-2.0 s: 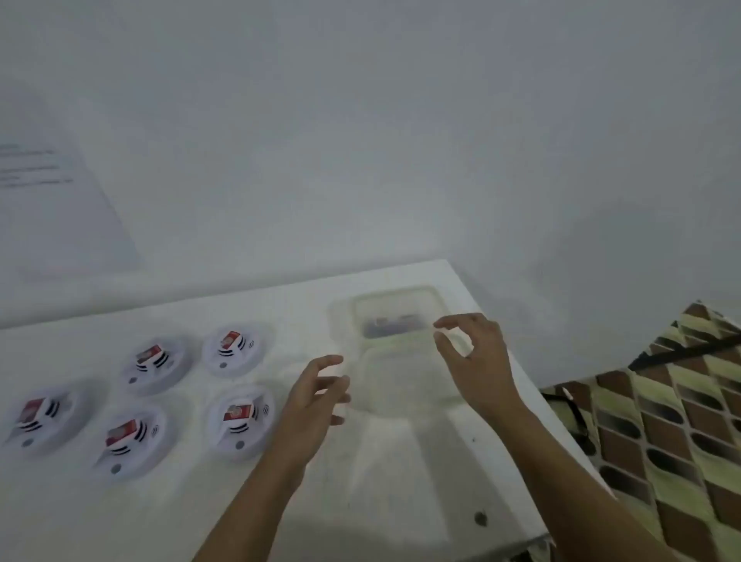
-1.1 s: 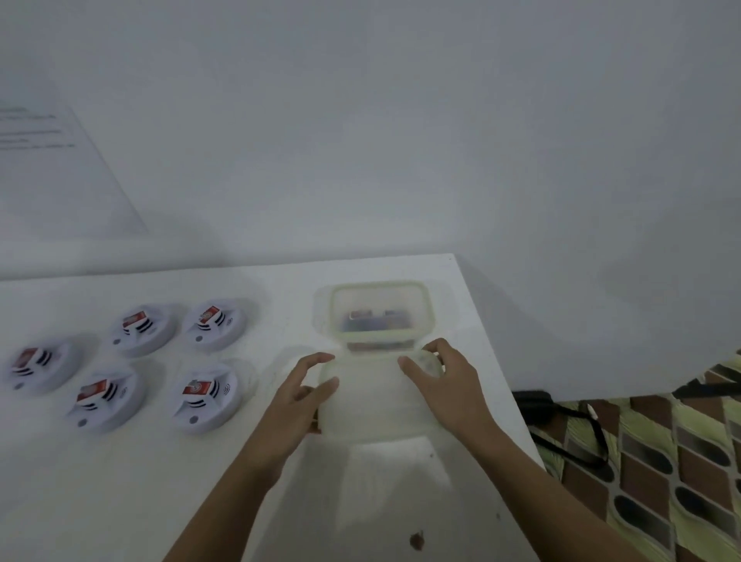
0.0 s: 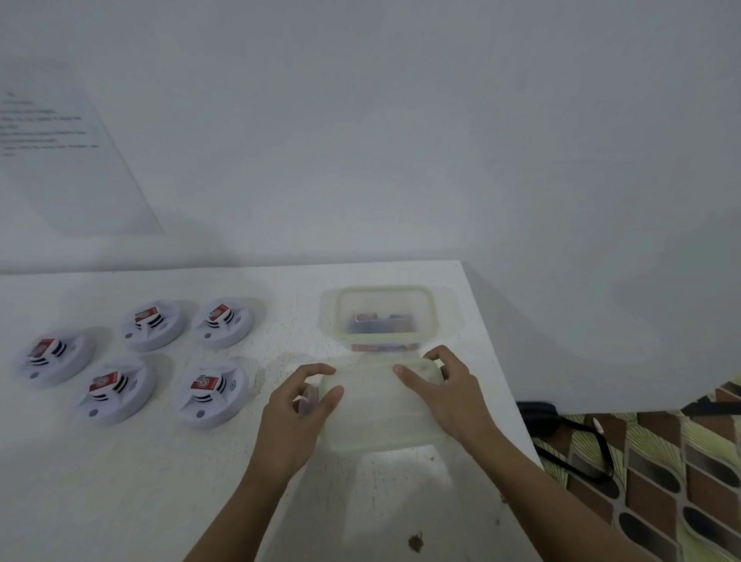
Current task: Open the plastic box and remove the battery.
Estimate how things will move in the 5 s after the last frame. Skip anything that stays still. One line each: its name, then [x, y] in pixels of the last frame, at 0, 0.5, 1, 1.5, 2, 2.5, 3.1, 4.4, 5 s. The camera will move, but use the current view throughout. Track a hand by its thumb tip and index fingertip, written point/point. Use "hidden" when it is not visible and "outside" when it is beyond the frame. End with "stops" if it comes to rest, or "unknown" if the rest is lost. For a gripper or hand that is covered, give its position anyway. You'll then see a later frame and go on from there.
clear lid with green rim: [381, 406] [381, 416] [389, 417] [388, 418] [389, 418] [387, 421] [390, 398] [372, 222] [372, 274]
left hand: [337, 385]/[334, 373] [336, 404]/[324, 394] [379, 398]/[375, 374] [373, 406]/[360, 379] [370, 401]/[355, 367] [370, 405]/[347, 368] [353, 359]/[340, 337] [333, 216]/[335, 219] [338, 280]/[338, 270]
right hand: [400, 362]/[420, 367] [403, 399]/[425, 354] [414, 366]/[431, 352] [407, 393]/[424, 362] [405, 397]/[421, 361] [406, 393]/[429, 370] [414, 357]/[424, 344] [416, 237]/[406, 222] [418, 277]/[406, 273]

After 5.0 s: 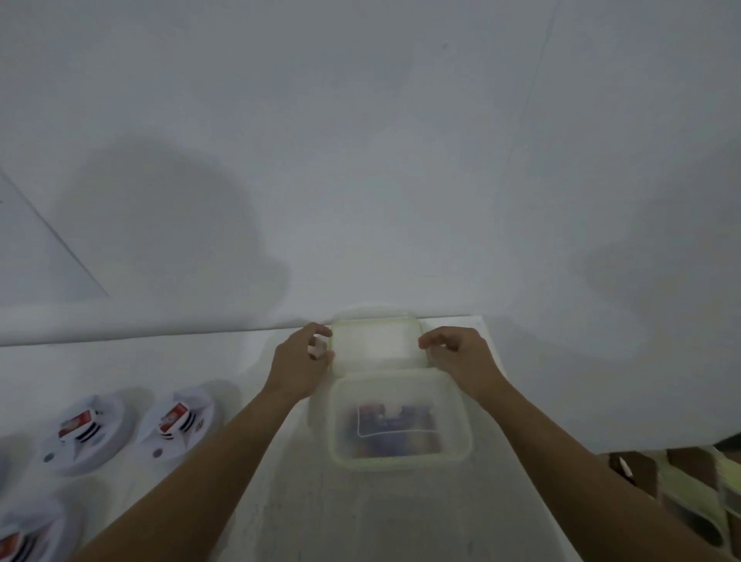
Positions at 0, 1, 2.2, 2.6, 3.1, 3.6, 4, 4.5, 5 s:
empty clear plastic box: [408, 527] [391, 535] outside stops
clear lid with green rim: [376, 345] [383, 372] stops
clear plastic box of batteries: [397, 429] [397, 429] [397, 429] [395, 433] [394, 433] [398, 430] [396, 446] [396, 460] [395, 459]
clear lid with green rim: [398, 418] [398, 418] [398, 418] [394, 417] [393, 419] [398, 416] [395, 432] [395, 445] [395, 444]
left hand: [333, 355]/[332, 340] outside [309, 412]/[310, 417] [349, 409]/[336, 388] [351, 406]/[332, 378] [356, 410]/[344, 382] [366, 446]/[346, 396] [379, 443]/[363, 397] [376, 437]/[357, 397]
right hand: [435, 348]/[420, 344] [414, 539]/[392, 510] [465, 407]/[474, 398] [430, 389]/[449, 381] [428, 390]/[447, 381] [428, 386]/[457, 375] [435, 430]/[459, 392] [418, 429]/[435, 417] [413, 425]/[451, 415]

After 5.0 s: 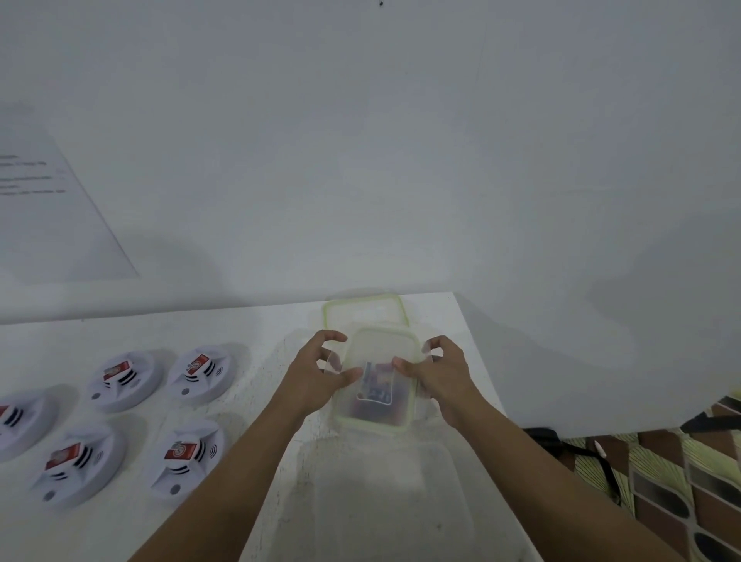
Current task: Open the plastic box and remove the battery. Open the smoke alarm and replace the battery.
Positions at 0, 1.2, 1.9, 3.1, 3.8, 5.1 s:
clear lid with green rim: [377, 378] [363, 279] [364, 286] [365, 315] stops
left hand: [362, 367]/[347, 339] [322, 235]/[330, 247] [316, 301]/[315, 279] [341, 395]/[339, 382] [330, 380]/[325, 363] [325, 426]/[322, 419]
right hand: [391, 361]/[421, 354] [380, 290]/[378, 285] [400, 287]/[401, 269] [408, 344]/[401, 336] [421, 396]/[422, 372] [414, 401]/[416, 377]

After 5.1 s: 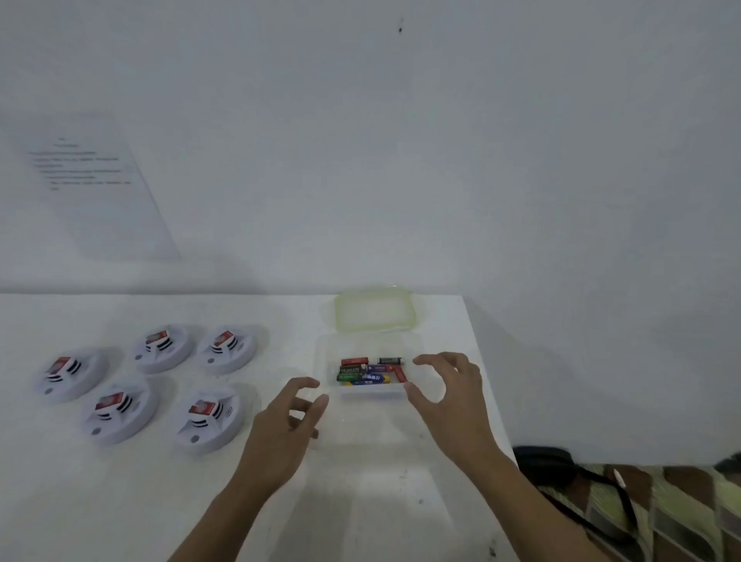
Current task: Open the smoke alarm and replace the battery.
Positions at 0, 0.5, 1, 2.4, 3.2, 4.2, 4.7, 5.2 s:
white round smoke alarm: [208, 417] [208, 417] [200, 413] [208, 338] [196, 341] [205, 353] [205, 351] [203, 346]
white mounting plate: hidden hidden hidden [238, 343] [222, 344] [229, 355] [231, 354] [228, 348]
left hand: [324, 394]/[322, 388] [207, 391]/[212, 381] [208, 436]/[223, 383] [187, 320]/[205, 300] [216, 389]/[209, 312] [231, 400]/[228, 319] [229, 395]/[230, 317] [228, 392]/[226, 312]
right hand: [406, 382]/[410, 361] [268, 371]/[266, 363] [246, 392]/[240, 386] [230, 339]/[240, 302] [212, 346]/[233, 315] [197, 364]/[232, 333] [199, 363]/[230, 330] [205, 365]/[226, 323]

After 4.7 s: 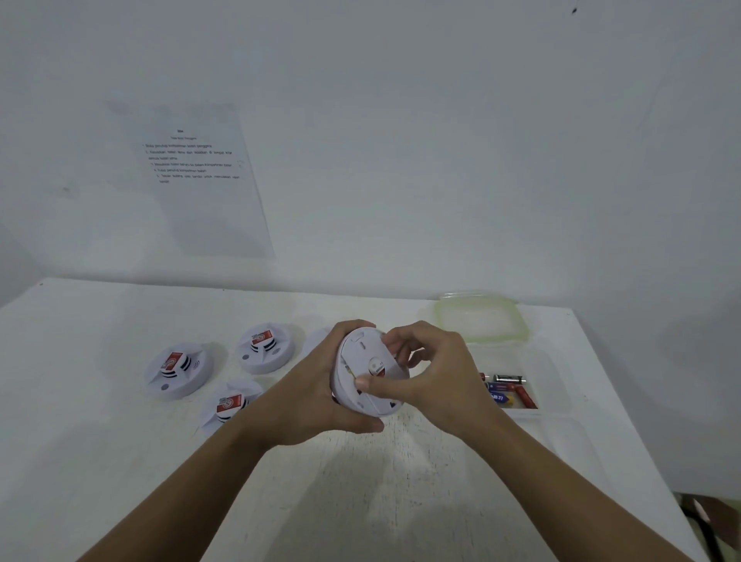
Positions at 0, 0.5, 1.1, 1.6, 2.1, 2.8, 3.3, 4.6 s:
white round smoke alarm: [368, 371] [364, 365] [349, 375] [304, 388] [323, 406] [428, 365] [485, 391] [484, 396]
white mounting plate: [374, 370] [371, 363] [369, 368] [375, 400] [384, 469] stops
blue and yellow battery: hidden hidden [363, 400] [319, 401] [340, 423] [463, 389] [519, 413] [530, 394]
red battery: hidden hidden [355, 391] [313, 393] [334, 413] [443, 375] [496, 400] [495, 405]
left hand: [384, 418]/[377, 330] [381, 414]/[371, 324] [363, 424]/[358, 339] [326, 441]/[306, 351] [340, 458]/[327, 367] [451, 433]/[431, 325] [501, 447]/[488, 353] [500, 451]/[490, 355]
right hand: [358, 383]/[381, 345] [366, 385]/[374, 337] [360, 376]/[368, 349] [383, 383]/[360, 377] [387, 427]/[386, 389] [464, 388]/[469, 371] [493, 427]/[504, 396] [510, 385]/[519, 411]

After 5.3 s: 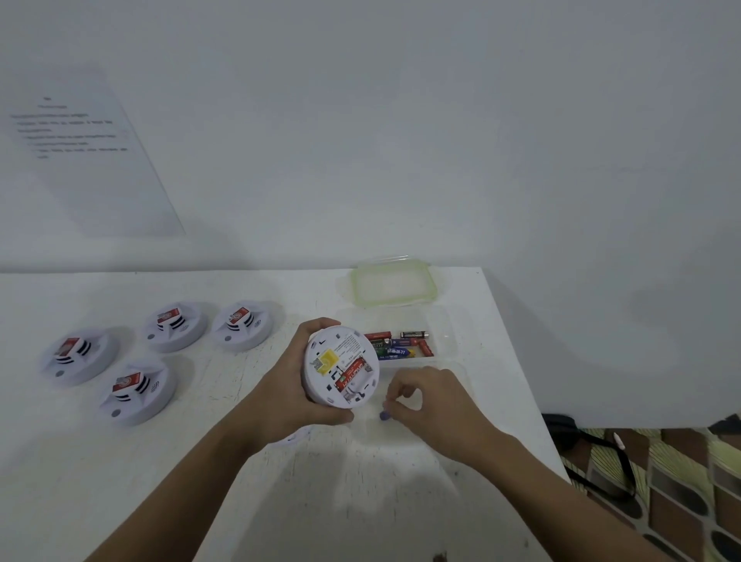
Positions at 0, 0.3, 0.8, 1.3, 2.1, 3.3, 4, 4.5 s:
white round smoke alarm: [340, 367] [343, 357] [358, 349] [360, 353] [361, 352] [351, 349] [326, 347] [318, 341]
blue and yellow battery: [387, 414] [396, 433] stops
red battery: [350, 373] [352, 364] [369, 351] [372, 356] [373, 355] [362, 360] [391, 398] [392, 415]
left hand: [353, 419]/[344, 332] [357, 410]/[345, 322] [374, 398]/[356, 315] [373, 401]/[368, 320] [374, 398]/[374, 316] [368, 393]/[368, 316] [344, 399]/[325, 310] [340, 388]/[313, 305]
right hand: [383, 401]/[385, 403] [385, 357]/[386, 351] [362, 365]/[379, 341] [365, 373]/[370, 348] [367, 370]/[382, 343] [371, 362]/[360, 354] [390, 383]/[388, 385] [412, 332]/[403, 332]

